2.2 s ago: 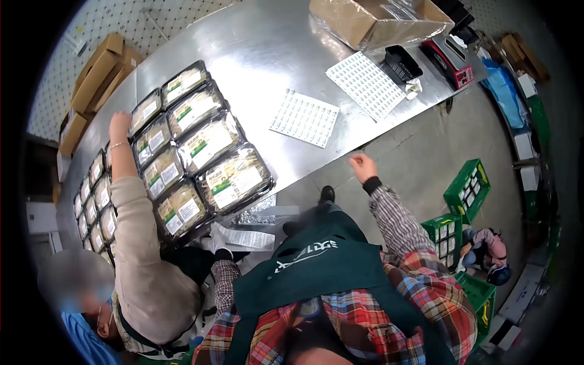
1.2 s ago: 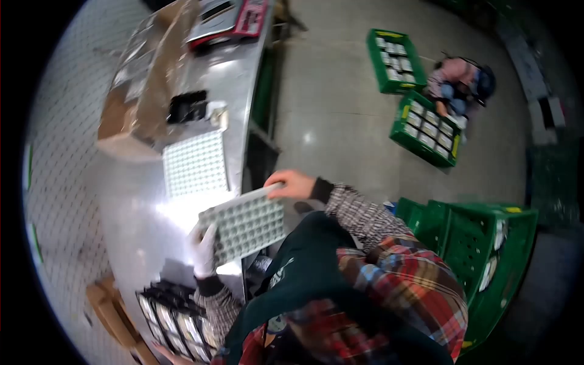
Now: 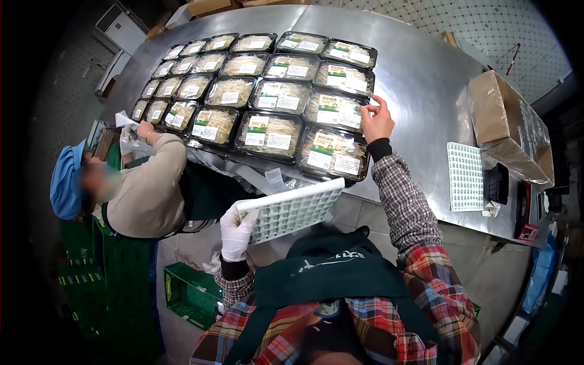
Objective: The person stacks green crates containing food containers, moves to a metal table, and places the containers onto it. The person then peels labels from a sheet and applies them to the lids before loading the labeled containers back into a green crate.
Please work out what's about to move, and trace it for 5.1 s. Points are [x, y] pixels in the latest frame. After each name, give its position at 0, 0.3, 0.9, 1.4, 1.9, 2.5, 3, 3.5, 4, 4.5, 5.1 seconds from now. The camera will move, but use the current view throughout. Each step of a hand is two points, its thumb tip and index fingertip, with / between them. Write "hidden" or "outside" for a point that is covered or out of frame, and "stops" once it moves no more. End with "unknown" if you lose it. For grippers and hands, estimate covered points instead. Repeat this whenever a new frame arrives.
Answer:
sheet of green stickers: [290, 212] [288, 209] [297, 158] [349, 143] [379, 175] [327, 168] [296, 169] [286, 171] [254, 163] [243, 170] [246, 206]
left hand: [255, 210]/[256, 204] [248, 201]/[248, 195] [250, 156]/[249, 147] [309, 124]/[308, 116] [346, 149]/[345, 143] [286, 148]/[286, 143] [245, 161]/[245, 160] [240, 173]/[237, 171] [218, 158]/[220, 153] [214, 158]/[220, 155] [216, 191]/[221, 192]
right hand: [362, 108]/[374, 99] [357, 109]/[367, 97] [363, 78]/[370, 74] [405, 131]/[403, 129] [429, 160]/[437, 153] [390, 61]/[390, 54] [365, 46]/[369, 34] [317, 37]/[322, 30] [303, 60]/[308, 60] [242, 145]/[235, 132] [290, 88]/[302, 69]

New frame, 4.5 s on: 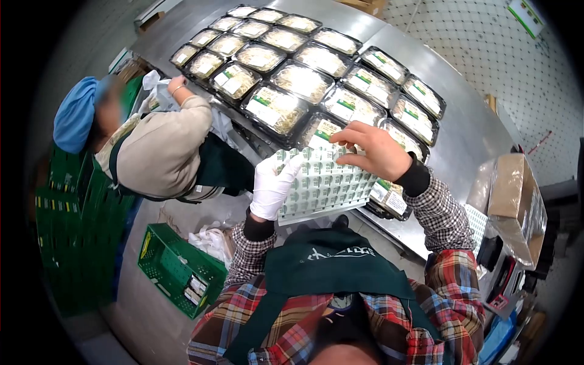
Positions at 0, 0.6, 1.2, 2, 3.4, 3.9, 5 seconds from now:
sheet of green stickers: [327, 184] [304, 215] [284, 222] [311, 197] [334, 195] [301, 202] [270, 222]
left hand: [301, 159]/[304, 157] [275, 189]/[279, 191] [257, 200]/[260, 196] [271, 190]/[274, 178] [288, 168]/[289, 175] [257, 197]/[259, 198] [243, 208]/[242, 207]
right hand: [342, 161]/[337, 143] [371, 109]/[388, 96] [353, 144]/[370, 134] [358, 40]/[364, 43] [342, 72]/[344, 62] [341, 61]/[344, 48] [286, 102]/[290, 104]

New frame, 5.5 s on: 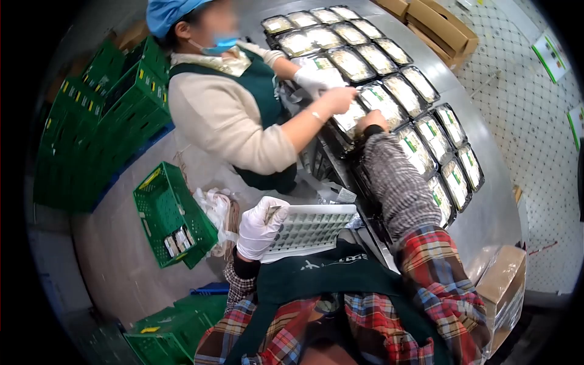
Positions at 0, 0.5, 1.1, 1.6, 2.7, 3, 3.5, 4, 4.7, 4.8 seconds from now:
sheet of green stickers: [310, 229] [127, 229] [133, 181] [146, 116] [173, 38] [197, 15] outside outside [228, 0] outside
left hand: [284, 209]/[282, 208] [109, 253]/[112, 250] [117, 187]/[119, 185] [138, 110]/[139, 109] [172, 37]/[176, 34] [196, 12]/[199, 10] outside outside stops
right hand: [365, 117]/[374, 117] [246, 229]/[247, 228] [162, 191]/[162, 190] [154, 133]/[156, 131] [236, 13]/[237, 15] [278, 19]/[280, 22] outside/[244, 0] outside [299, 5]/[311, 2] [308, 10]/[319, 6]

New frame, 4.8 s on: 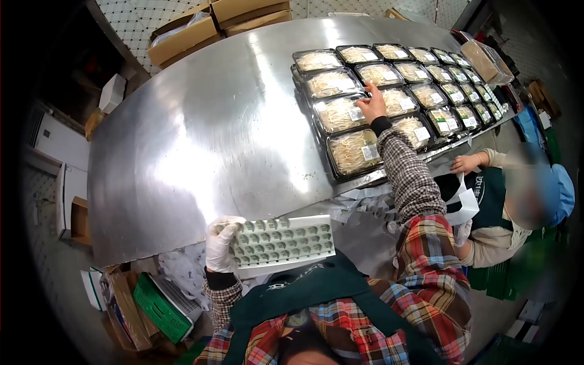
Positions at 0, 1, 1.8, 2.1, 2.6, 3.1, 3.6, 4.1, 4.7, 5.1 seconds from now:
sheet of green stickers: [281, 244] [283, 182] [310, 152] [347, 182] [353, 195] [346, 187] [345, 154] [335, 143] [317, 177] [321, 161]
left hand: [236, 224]/[239, 221] [234, 182]/[233, 179] [261, 130]/[265, 136] [300, 140]/[304, 149] [313, 156]/[315, 164] [300, 157]/[302, 158] [301, 134]/[304, 130] [296, 122]/[297, 135] [256, 152]/[263, 159] [261, 135]/[267, 140]
right hand: [358, 102]/[366, 82] [330, 52]/[332, 54] [318, 132]/[310, 119] [362, 157]/[357, 147] [427, 126]/[430, 109] [411, 94]/[413, 81] [394, 67]/[396, 65] [325, 122]/[322, 111] [370, 49]/[371, 38] [369, 50]/[373, 51]

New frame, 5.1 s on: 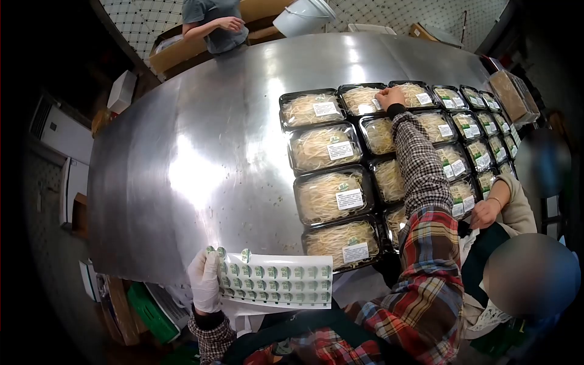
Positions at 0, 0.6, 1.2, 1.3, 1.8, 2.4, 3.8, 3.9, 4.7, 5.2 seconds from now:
sheet of green stickers: [274, 281] [258, 328] outside outside outside outside [505, 289] [511, 275] [522, 250] [525, 243]
left hand: [212, 251]/[221, 253] [216, 293]/[226, 286] outside outside outside outside [499, 297]/[499, 293] [505, 281]/[506, 279] [512, 265]/[509, 259] [513, 265]/[511, 264]
right hand: [377, 94]/[383, 95] [301, 306]/[295, 284] outside outside outside outside [480, 189]/[487, 169] [475, 189]/[482, 170] [462, 135]/[462, 124] [461, 127]/[458, 121]

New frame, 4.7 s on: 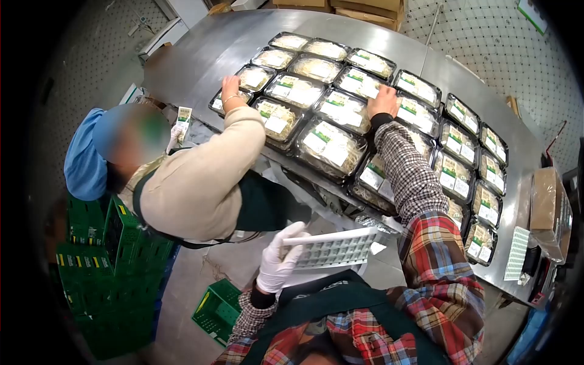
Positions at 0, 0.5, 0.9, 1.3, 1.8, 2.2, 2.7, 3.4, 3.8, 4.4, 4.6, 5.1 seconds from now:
sheet of green stickers: [330, 250] [320, 213] [326, 209] [319, 195] [321, 178] [356, 154] [526, 203] [516, 239] hidden hidden hidden hidden
pair of black food containers: [484, 224] [484, 224] [484, 224] [484, 224] [484, 224] [484, 224] [484, 224] [479, 225] [506, 255] outside outside hidden
pair of black food containers: [454, 193] [454, 193] [454, 193] [454, 193] [454, 193] [454, 193] [454, 193] [445, 192] [448, 285] hidden hidden hidden
left hand: [302, 248]/[299, 226] [276, 207]/[278, 205] [292, 185]/[292, 187] [312, 165]/[307, 158] [283, 160]/[283, 166] [311, 133]/[311, 138] [443, 182]/[439, 172] [435, 180]/[428, 179] [434, 295]/[422, 300] unknown
right hand: [374, 98]/[380, 89] [371, 86]/[373, 82] [333, 190]/[328, 166] [306, 173]/[308, 169] [385, 58]/[387, 63] [387, 77]/[382, 79] [533, 214]/[531, 212] [496, 217]/[494, 220] [523, 230]/[529, 213] unknown

